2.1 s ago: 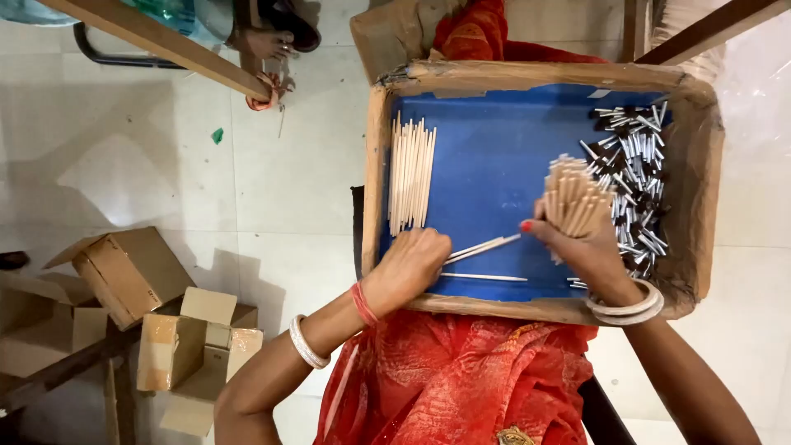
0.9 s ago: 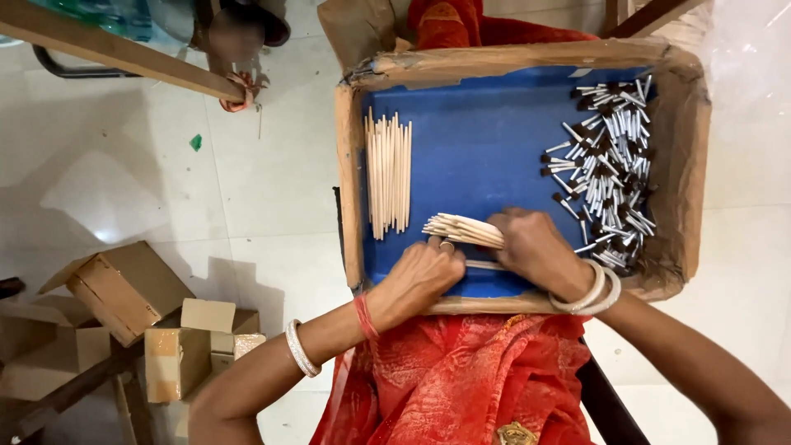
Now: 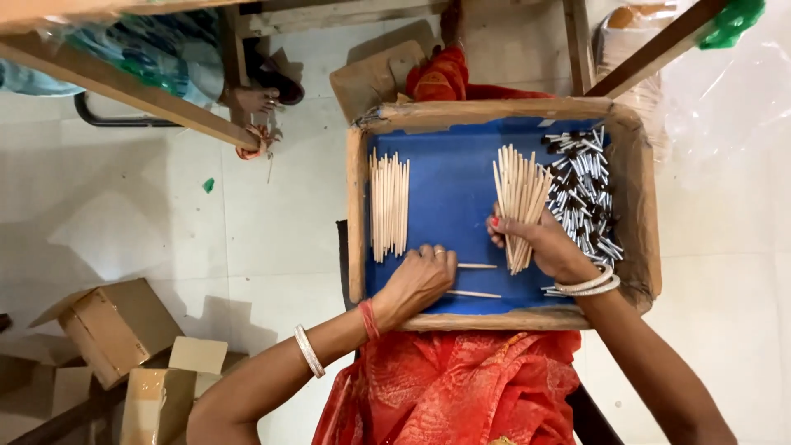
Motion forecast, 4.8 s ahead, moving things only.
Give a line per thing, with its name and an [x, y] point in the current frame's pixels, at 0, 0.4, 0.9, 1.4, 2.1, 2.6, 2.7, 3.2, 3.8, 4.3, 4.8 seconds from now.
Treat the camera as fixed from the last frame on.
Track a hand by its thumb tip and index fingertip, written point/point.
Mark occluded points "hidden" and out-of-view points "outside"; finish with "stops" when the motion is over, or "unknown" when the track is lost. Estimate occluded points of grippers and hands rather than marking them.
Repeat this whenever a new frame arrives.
thick bundle of wooden sticks: [520, 201] [544, 189] [561, 192] [486, 198] [484, 185] outside outside outside outside stops
smaller bundle of wooden sticks: [389, 205] [389, 205] [389, 205] [389, 205] [393, 186] [429, 189] [435, 194] [440, 187] [446, 148] [480, 195] [470, 168]
few loose wooden sticks: [470, 266] [477, 287] [494, 228] hidden hidden hidden hidden hidden hidden hidden hidden
left hand: [440, 266]/[434, 265] [445, 276]/[439, 269] [477, 240]/[466, 243] [470, 251]/[454, 251] [405, 226]/[373, 187] [420, 222]/[404, 200] [420, 214]/[407, 200] [413, 202]/[411, 196] [458, 173]/[458, 182] [468, 209]/[469, 196] [472, 199]/[474, 179]
right hand: [495, 225]/[495, 214] [514, 207]/[514, 195] [516, 213]/[527, 201] [461, 231]/[460, 202] [464, 214]/[468, 206] outside outside outside [528, 65]/[529, 40] [428, 202]/[437, 186] [434, 180]/[437, 168]

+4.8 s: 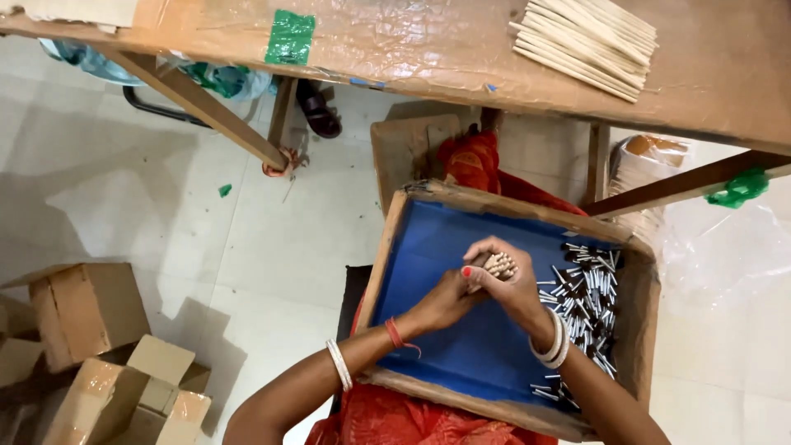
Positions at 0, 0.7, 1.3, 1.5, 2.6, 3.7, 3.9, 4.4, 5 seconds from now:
smaller bundle of wooden sticks: [497, 267] [459, 293] [451, 292] [452, 296] [468, 304] [458, 307] [455, 305] [455, 298] [461, 305]
left hand: [491, 293]/[497, 275] [474, 288]/[485, 283] [474, 294]/[473, 285] [474, 297]/[472, 287] [486, 311]/[484, 304] [474, 293]/[484, 287] [468, 292]/[480, 282] [473, 289]/[476, 275] [482, 300]/[485, 288]
right hand: [466, 272]/[470, 261] [500, 294]/[500, 269] [489, 313]/[480, 309] [482, 324]/[479, 322] [495, 287]/[489, 280] [510, 279]/[501, 280] [550, 261]/[536, 271] [483, 317]/[480, 304] [522, 270]/[511, 276]

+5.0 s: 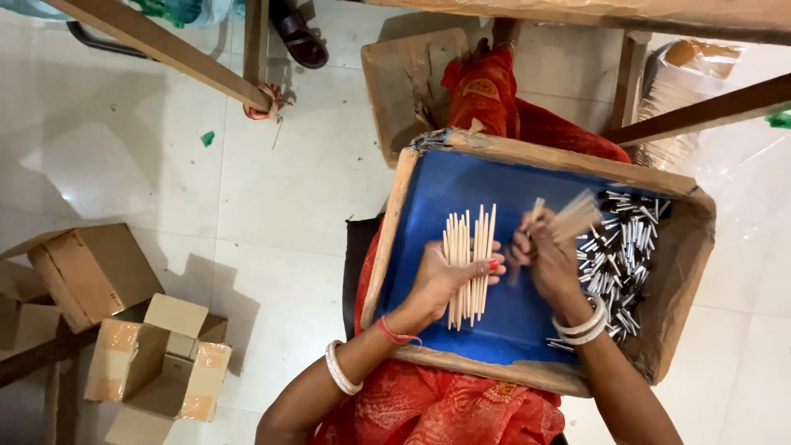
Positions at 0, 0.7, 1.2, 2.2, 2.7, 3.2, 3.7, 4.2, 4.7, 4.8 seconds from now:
left hand: [491, 261]/[494, 245] [490, 264]/[497, 255] [475, 243]/[482, 228] [467, 249]/[483, 224] [488, 260]/[494, 250] [470, 240]/[481, 224] [469, 256]/[477, 225] [476, 260]/[481, 235] [472, 249]/[475, 226] [473, 247]/[477, 227]
right hand: [537, 224]/[524, 232] [501, 240]/[503, 242] [521, 226]/[513, 225] [582, 233]/[563, 232] [497, 249]/[500, 237] [572, 249]/[568, 241] [545, 248]/[540, 240] [516, 234]/[505, 225] [530, 312]/[497, 313] [523, 325]/[513, 320]

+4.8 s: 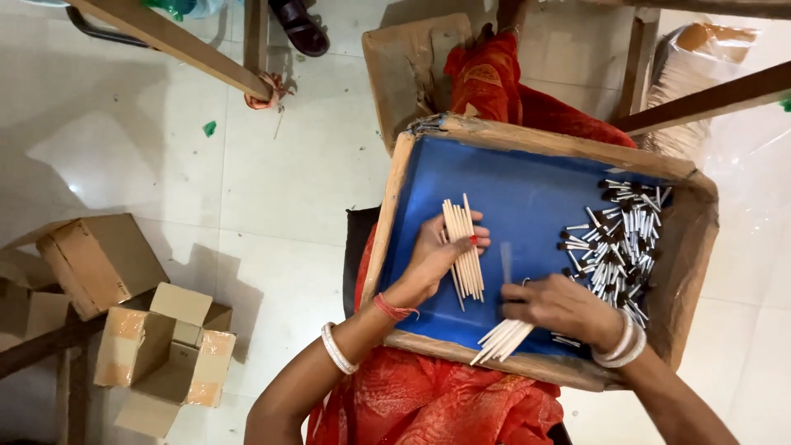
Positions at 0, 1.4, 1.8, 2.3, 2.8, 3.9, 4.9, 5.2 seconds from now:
smaller bundle of wooden sticks: [463, 250] [481, 265] [479, 264] [477, 264] [483, 273] [478, 259] [486, 273] [482, 272]
left hand: [474, 238]/[478, 218] [498, 270]/[506, 261] [495, 261]/[503, 252] [491, 259]/[500, 249] [496, 270]/[504, 259] [488, 253]/[497, 240] [499, 269]/[507, 254] [496, 265]/[503, 253]
right hand: [525, 316]/[515, 311] [521, 248]/[522, 245] [601, 252]/[596, 248] [566, 249]/[581, 243] [582, 241]/[610, 254] [528, 240]/[524, 246] [505, 246]/[513, 236] [510, 243]/[514, 242]

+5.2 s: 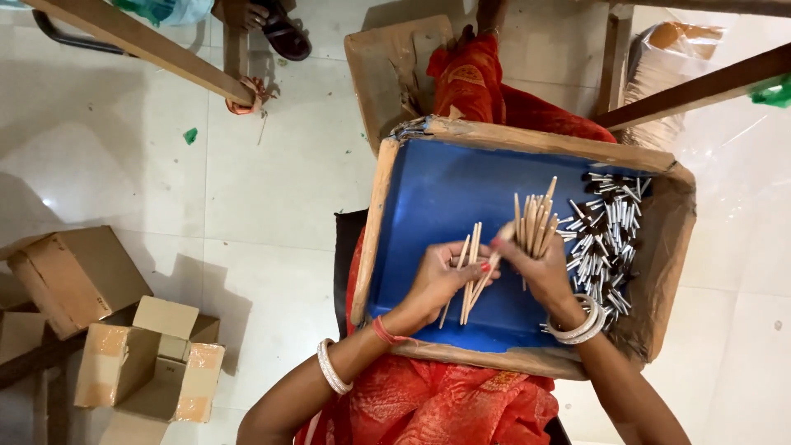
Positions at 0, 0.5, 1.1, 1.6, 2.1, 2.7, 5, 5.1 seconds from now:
smaller bundle of wooden sticks: [471, 273] [537, 250] [575, 280] [488, 243] [543, 256] hidden hidden hidden
left hand: [484, 266]/[491, 253] [470, 242]/[483, 230] [464, 239]/[470, 223] [467, 246]/[480, 228] [472, 237]/[485, 225] [462, 244]/[466, 234] unknown
right hand: [498, 243]/[501, 242] [495, 256]/[502, 253] [518, 272]/[521, 270] [471, 259]/[474, 250] [503, 249]/[507, 247] outside outside outside

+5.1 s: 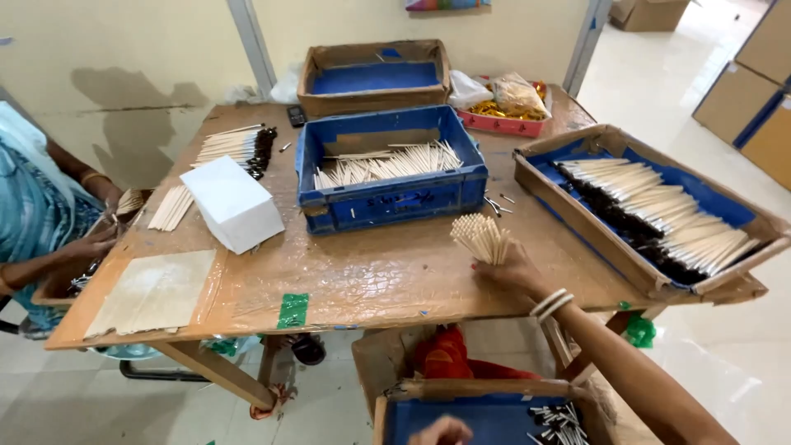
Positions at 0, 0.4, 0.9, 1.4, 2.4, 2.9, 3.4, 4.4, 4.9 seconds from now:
thick bundle of wooden sticks: [482, 240] [482, 244] [482, 251] [482, 247] [489, 255] [498, 249] [501, 249] [302, 181] [262, 212]
white box cover: [232, 204] [232, 204] [232, 204] [232, 204] [232, 204] [232, 204] [232, 204] [167, 212] [159, 213]
left hand: [462, 437]/[467, 429] [483, 252]/[484, 221] [501, 269]/[487, 228] [500, 271]/[488, 235] [501, 288]/[494, 251] [502, 278]/[497, 258] [390, 271]/[382, 249] [210, 256]/[182, 279] [210, 261]/[185, 283]
right hand: [474, 263]/[478, 253] [506, 267]/[506, 264] [453, 259]/[450, 217] [453, 247]/[454, 206] [461, 246]/[458, 235] [475, 235]/[471, 229] [482, 220]/[475, 221] [269, 156]/[266, 158] [234, 189]/[230, 189]

